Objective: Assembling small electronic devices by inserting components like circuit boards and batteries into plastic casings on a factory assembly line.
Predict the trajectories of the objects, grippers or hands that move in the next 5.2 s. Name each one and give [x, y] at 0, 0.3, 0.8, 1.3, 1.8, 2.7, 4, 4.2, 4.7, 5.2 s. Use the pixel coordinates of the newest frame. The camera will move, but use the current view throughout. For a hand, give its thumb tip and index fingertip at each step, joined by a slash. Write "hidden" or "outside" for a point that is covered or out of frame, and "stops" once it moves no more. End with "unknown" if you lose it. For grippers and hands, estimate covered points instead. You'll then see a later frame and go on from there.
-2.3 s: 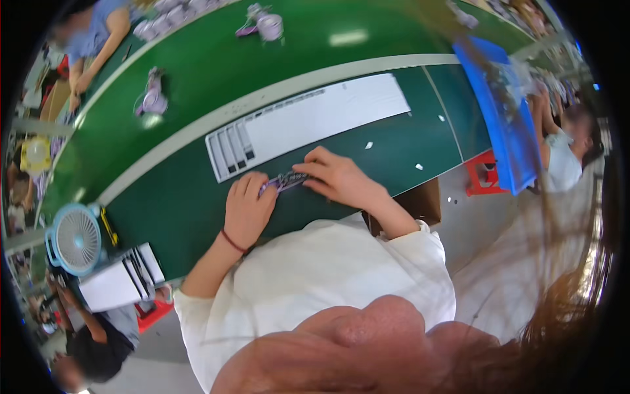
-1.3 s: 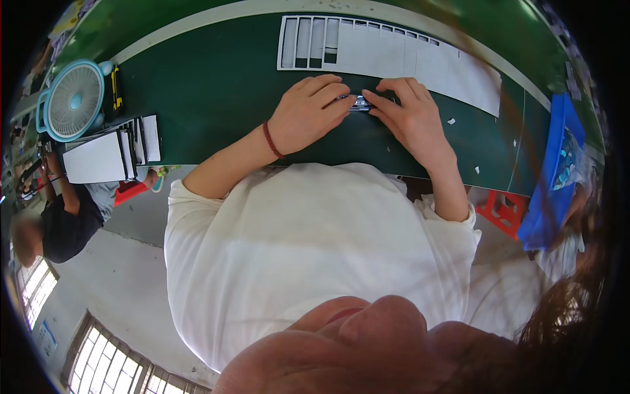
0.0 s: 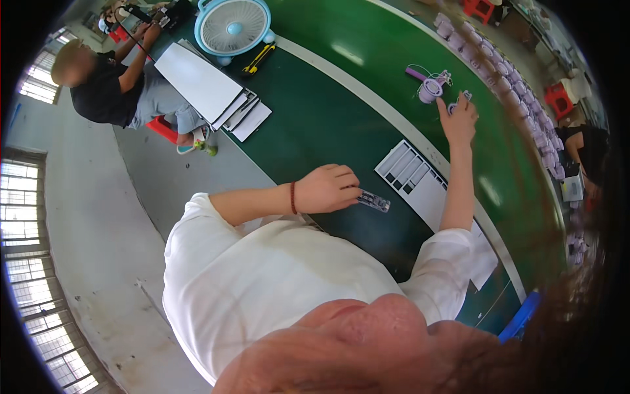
lilac handheld fan assembly: [366, 199] [366, 190] [368, 198] [367, 193] [345, 230] [479, 133] [496, 151] stops
lilac handheld fan assembly: [429, 87] [428, 85] [467, 111] [509, 279] [493, 304] [493, 304] [490, 302] [464, 293] [370, 242] [356, 227]
lilac handheld fan assembly: [460, 102] [460, 99] [481, 118] [507, 291] [489, 311] stops
left hand: [353, 202]/[355, 195] [342, 195]/[347, 187] [320, 200]/[347, 187] [326, 191]/[351, 175] [373, 193]/[389, 163] [392, 198]/[418, 178] [390, 204]/[406, 177] [387, 202]/[409, 177] [362, 240]/[395, 227] [344, 224]/[362, 221]
right hand: [437, 101]/[460, 92] [415, 91]/[434, 81] [444, 121]/[463, 105] [495, 283]/[514, 280] [480, 269]/[500, 263] [464, 147]/[481, 127] [484, 302]/[500, 292] [451, 286]/[471, 283] [417, 256]/[419, 238] [372, 255]/[384, 235]

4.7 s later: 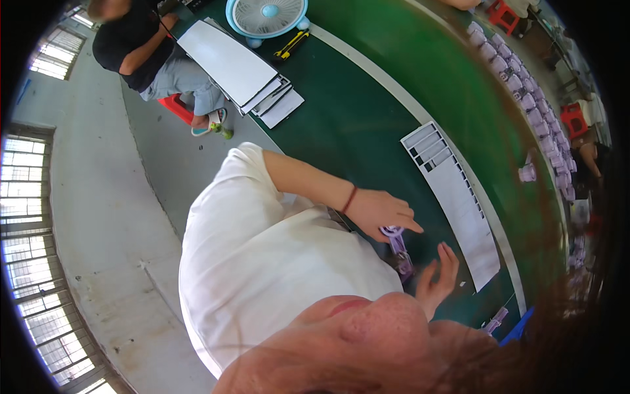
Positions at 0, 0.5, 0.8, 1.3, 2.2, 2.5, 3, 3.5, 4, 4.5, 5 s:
lilac handheld fan assembly: [397, 244] [383, 228] [382, 220] [395, 208] [407, 212] [394, 206] [399, 205] [399, 205] [399, 205] [399, 205] [411, 207]
left hand: [385, 241]/[419, 232] [370, 223]/[388, 222] [368, 214]/[380, 211] [379, 207]/[398, 198] [386, 217]/[392, 217] [378, 216]/[412, 207] [408, 160]/[420, 151] [399, 172]/[403, 167] [404, 176]/[412, 180] [400, 172]/[408, 177] [370, 224]/[403, 217]
right hand: [436, 263]/[441, 245] [392, 257]/[406, 238] [386, 253]/[400, 240] [417, 249]/[424, 237] [410, 229]/[414, 215] [416, 229]/[413, 218] [431, 185]/[432, 177] [412, 179]/[413, 175] [427, 184]/[428, 184] [419, 184]/[421, 177] [435, 226]/[440, 225]

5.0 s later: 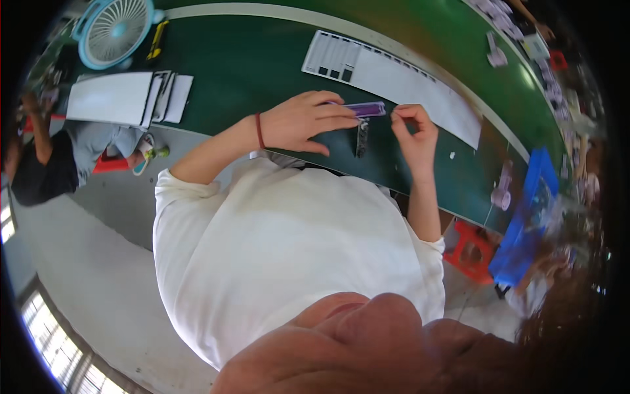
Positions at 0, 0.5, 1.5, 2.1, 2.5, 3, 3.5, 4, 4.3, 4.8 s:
lilac handheld fan assembly: [356, 110] [359, 109] [369, 104] [370, 105] [374, 104] [365, 114] [360, 124] [364, 119] [360, 120] [359, 128]
left hand: [325, 149]/[353, 124] [341, 136]/[352, 129] [349, 134]/[359, 124] [344, 135]/[360, 122] [345, 137]/[358, 126] [342, 129]/[349, 121] [342, 125]/[346, 118] [339, 127]/[342, 122] [340, 127]/[334, 123] [344, 133]/[344, 122]
right hand: [392, 116]/[396, 113] [373, 110]/[377, 108] [380, 110]/[381, 108] [381, 111]/[383, 106] [382, 107]/[384, 99] [364, 149]/[375, 125] [369, 139]/[367, 117] [374, 126]/[371, 110] [369, 129]/[365, 111] [367, 137]/[364, 118]

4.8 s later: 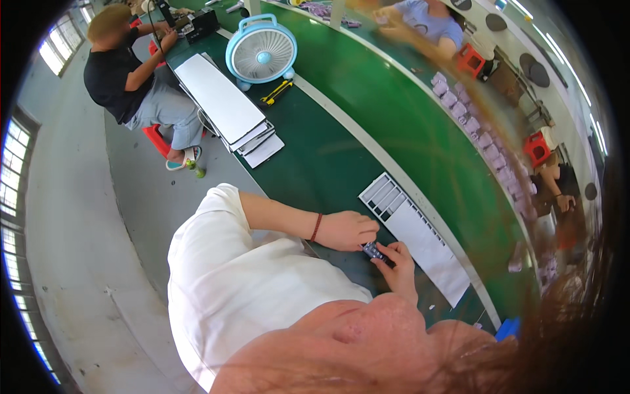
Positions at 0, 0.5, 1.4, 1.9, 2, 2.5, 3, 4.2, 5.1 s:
lilac handheld fan assembly: [373, 251] [383, 234] [374, 247] [370, 259] [371, 260] [466, 193] [488, 193] stops
lilac handheld fan assembly: [472, 336] [472, 336] [472, 336] [472, 336] [472, 336] [472, 336] [472, 336] [403, 268] [363, 236]
left hand: [359, 250]/[364, 242] [357, 244]/[377, 226] [364, 248]/[368, 243] [362, 256]/[384, 240] [362, 262]/[390, 236] [379, 231]/[396, 219] [373, 231]/[391, 219] [379, 278]/[407, 263] [345, 242]/[375, 235]
right hand: [374, 261]/[379, 245] [372, 258]/[375, 241] [368, 266]/[380, 250] [353, 262]/[374, 243] [349, 263]/[371, 242] [449, 209]/[458, 191] [465, 199]/[475, 190] [399, 293]/[411, 284] [380, 273]/[381, 264]

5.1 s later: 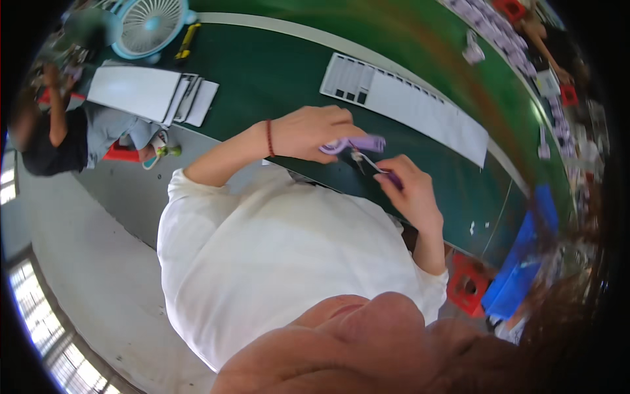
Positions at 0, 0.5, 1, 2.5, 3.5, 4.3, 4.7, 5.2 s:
lilac handheld fan assembly: [349, 145] [367, 154] [372, 156] [351, 154] [371, 153] [371, 152] [374, 152] [377, 150]
small white adhesive pad: hidden hidden hidden hidden [398, 158] [386, 151] hidden hidden
left hand: [333, 157]/[364, 138] [346, 153]/[354, 148] [349, 158]/[358, 157] [363, 108]/[378, 99] [344, 181]/[370, 166] [353, 168]/[361, 166] [357, 173]/[366, 168] [357, 173]/[368, 166]
right hand: [386, 179]/[383, 169] [389, 149]/[389, 138] [390, 156]/[386, 139] [387, 82]/[384, 79] [395, 162]/[400, 159] [397, 162]/[395, 151] [394, 164]/[394, 158] [393, 158]/[393, 153]

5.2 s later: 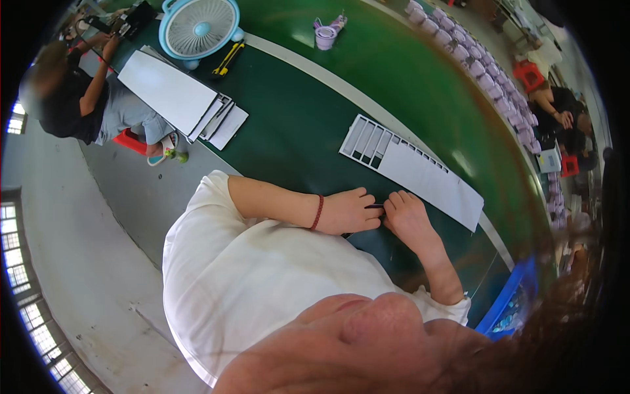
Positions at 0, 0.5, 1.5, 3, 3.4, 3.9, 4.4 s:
lilac handheld fan assembly: [376, 207] [379, 211] [378, 210] [377, 214] [368, 214] [360, 206] [374, 216]
left hand: [355, 227]/[366, 222] [357, 222]/[368, 218] [357, 214]/[372, 205] [362, 216]/[368, 208] [360, 215]/[363, 208] [348, 214]/[366, 208] [366, 184]/[389, 170]
right hand: [390, 218]/[391, 213] [443, 194]/[446, 180] [389, 225]/[390, 207] [375, 220]/[378, 204] [378, 225]/[381, 215] [370, 233]/[374, 218] [357, 227]/[373, 201]

